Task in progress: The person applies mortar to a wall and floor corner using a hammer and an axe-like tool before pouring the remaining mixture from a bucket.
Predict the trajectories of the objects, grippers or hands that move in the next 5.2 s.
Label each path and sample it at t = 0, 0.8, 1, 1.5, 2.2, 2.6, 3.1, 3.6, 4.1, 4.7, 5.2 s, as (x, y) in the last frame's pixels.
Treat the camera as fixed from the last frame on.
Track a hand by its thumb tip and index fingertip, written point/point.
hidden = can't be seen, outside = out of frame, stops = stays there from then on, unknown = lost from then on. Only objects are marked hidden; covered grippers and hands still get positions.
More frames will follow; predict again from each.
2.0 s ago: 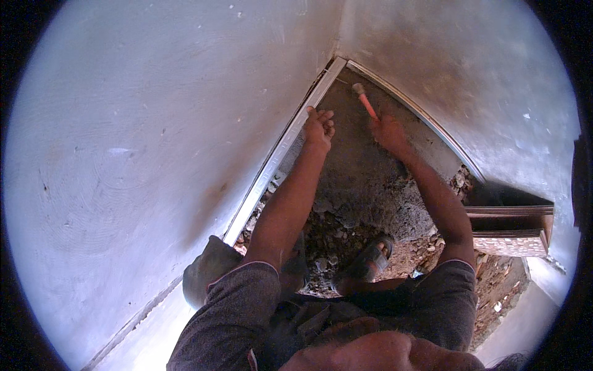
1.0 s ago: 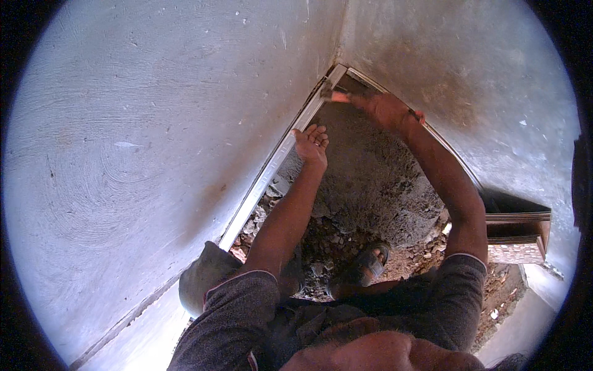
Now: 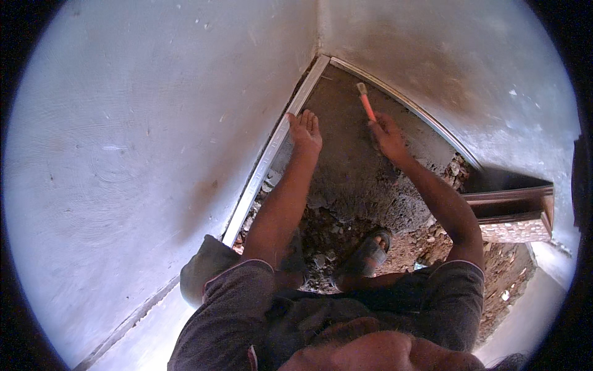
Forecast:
orange-handled claw hammer: (372, 117) (339, 119) (335, 116) (327, 114) (325, 114) (347, 119) (326, 116) (339, 114) (348, 117) (339, 118) (325, 115)
right hand: (371, 123)/(373, 118) (341, 112)/(343, 105) (342, 110)/(346, 103) (337, 107)/(344, 101) (335, 108)/(342, 103) (344, 109)/(354, 105) (338, 108)/(346, 102) (347, 109)/(354, 105) (346, 108)/(356, 103) (341, 111)/(348, 105) (331, 108)/(341, 103)

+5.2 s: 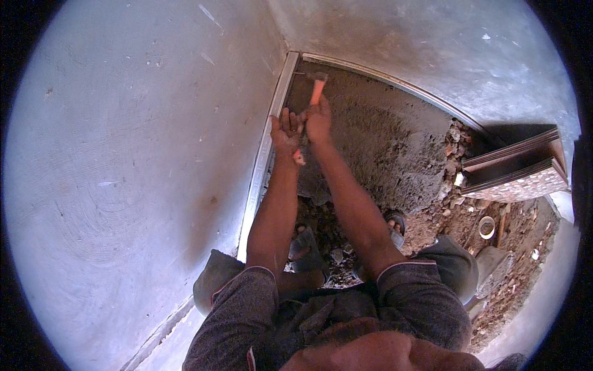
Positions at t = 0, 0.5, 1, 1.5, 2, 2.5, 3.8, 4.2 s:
orange-handled claw hammer: (311, 111) (314, 109) (335, 108) (325, 109) (317, 110) (324, 104) (322, 109) (333, 108)
right hand: (315, 103)/(325, 96) (326, 100)/(326, 94) (327, 101)/(329, 95) (326, 101)/(326, 93) (321, 100)/(319, 99) (326, 99)/(324, 97) (320, 100)/(316, 103) (329, 99)/(326, 99)

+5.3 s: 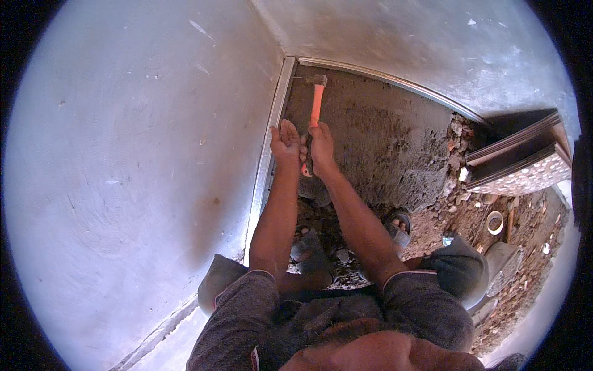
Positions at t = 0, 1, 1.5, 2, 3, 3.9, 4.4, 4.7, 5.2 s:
orange-handled claw hammer: (314, 122) (341, 120) (311, 119) (293, 120) (316, 119) (329, 118) (318, 116) (319, 118) (334, 125)
left hand: (269, 129)/(278, 126) (257, 132)/(271, 127) (260, 133)/(271, 127) (264, 130)/(276, 125) stops
right hand: (311, 125)/(309, 125) (321, 116)/(315, 118) (309, 120)/(304, 122) (295, 120)/(294, 123) (315, 116)/(308, 122) (317, 117)/(311, 119) (309, 117)/(304, 123) (310, 117)/(309, 123) (326, 125)/(324, 131)

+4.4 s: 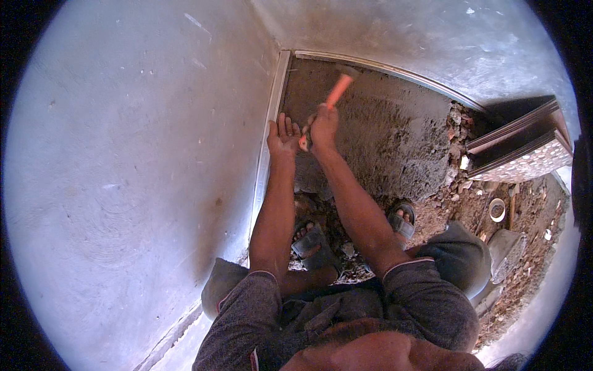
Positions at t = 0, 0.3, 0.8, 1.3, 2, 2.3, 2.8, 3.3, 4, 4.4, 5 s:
orange-handled claw hammer: (327, 107) (329, 108) (344, 115) (327, 121) (459, 198) (459, 262) hidden hidden hidden hidden (461, 260)
left hand: (269, 123)/(277, 119) (270, 121)/(277, 118) (270, 119)/(276, 116) (275, 119)/(282, 116) (432, 174)/(430, 161) (421, 164)/(418, 163) (382, 176)/(373, 169) (315, 263)/(310, 255) (383, 283)/(379, 271) (398, 301)/(395, 290) (379, 318)/(374, 306)
right hand: (317, 107)/(313, 113) (319, 107)/(318, 114) (336, 116)/(334, 122) (320, 128)/(323, 132) (462, 220)/(463, 216) (458, 267)/(459, 266) (515, 221)/(526, 209) (552, 152)/(560, 139) (532, 175)/(538, 161) (470, 261)/(475, 248) (470, 245)/(480, 236)

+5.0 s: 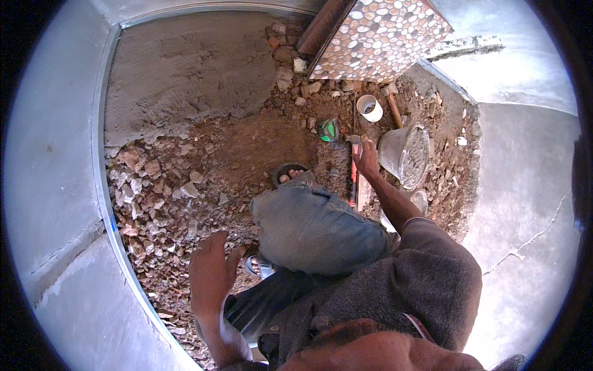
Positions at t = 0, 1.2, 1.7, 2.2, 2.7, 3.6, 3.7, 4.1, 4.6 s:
wooden-handled hatchet: (395, 109) hidden hidden (297, 145) (114, 137) (126, 149) (79, 156) (138, 167) (146, 170)
left hand: (241, 249)/(224, 235) (245, 242)/(229, 237) (144, 151)/(136, 143) (165, 167)/(159, 163) (168, 165)/(156, 151) (216, 346)/(202, 341) (215, 352)/(198, 346) (268, 299)/(242, 285) (266, 298)/(239, 285)
right hand: (358, 153)/(365, 139) (416, 100)/(419, 93) (373, 132)/(364, 119) (313, 157)/(301, 132) (154, 162)/(135, 131) (150, 150)/(144, 127) (115, 164)/(100, 134) (163, 156)/(142, 145) (174, 155)/(149, 151)

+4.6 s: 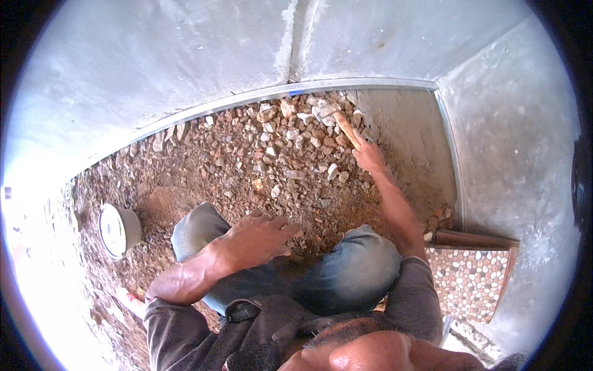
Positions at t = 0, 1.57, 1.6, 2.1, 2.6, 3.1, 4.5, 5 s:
wooden-handled hatchet: (347, 130) (351, 130) (353, 129) (365, 160) (359, 191) (358, 195) (384, 214) (349, 159)
left hand: (287, 256)/(298, 228) (288, 258)/(295, 229) (286, 260)/(294, 231) (285, 262)/(297, 231) (285, 264)/(297, 233) (280, 270)/(295, 239) (289, 272)/(305, 242) (284, 262)/(293, 232)
right hand: (355, 153)/(357, 131) (354, 148)/(360, 131) (356, 147)/(363, 130) (366, 182)/(375, 164) (365, 211)/(373, 193) (364, 219)/(374, 203) (379, 235)/(398, 221) (349, 181)/(361, 172)

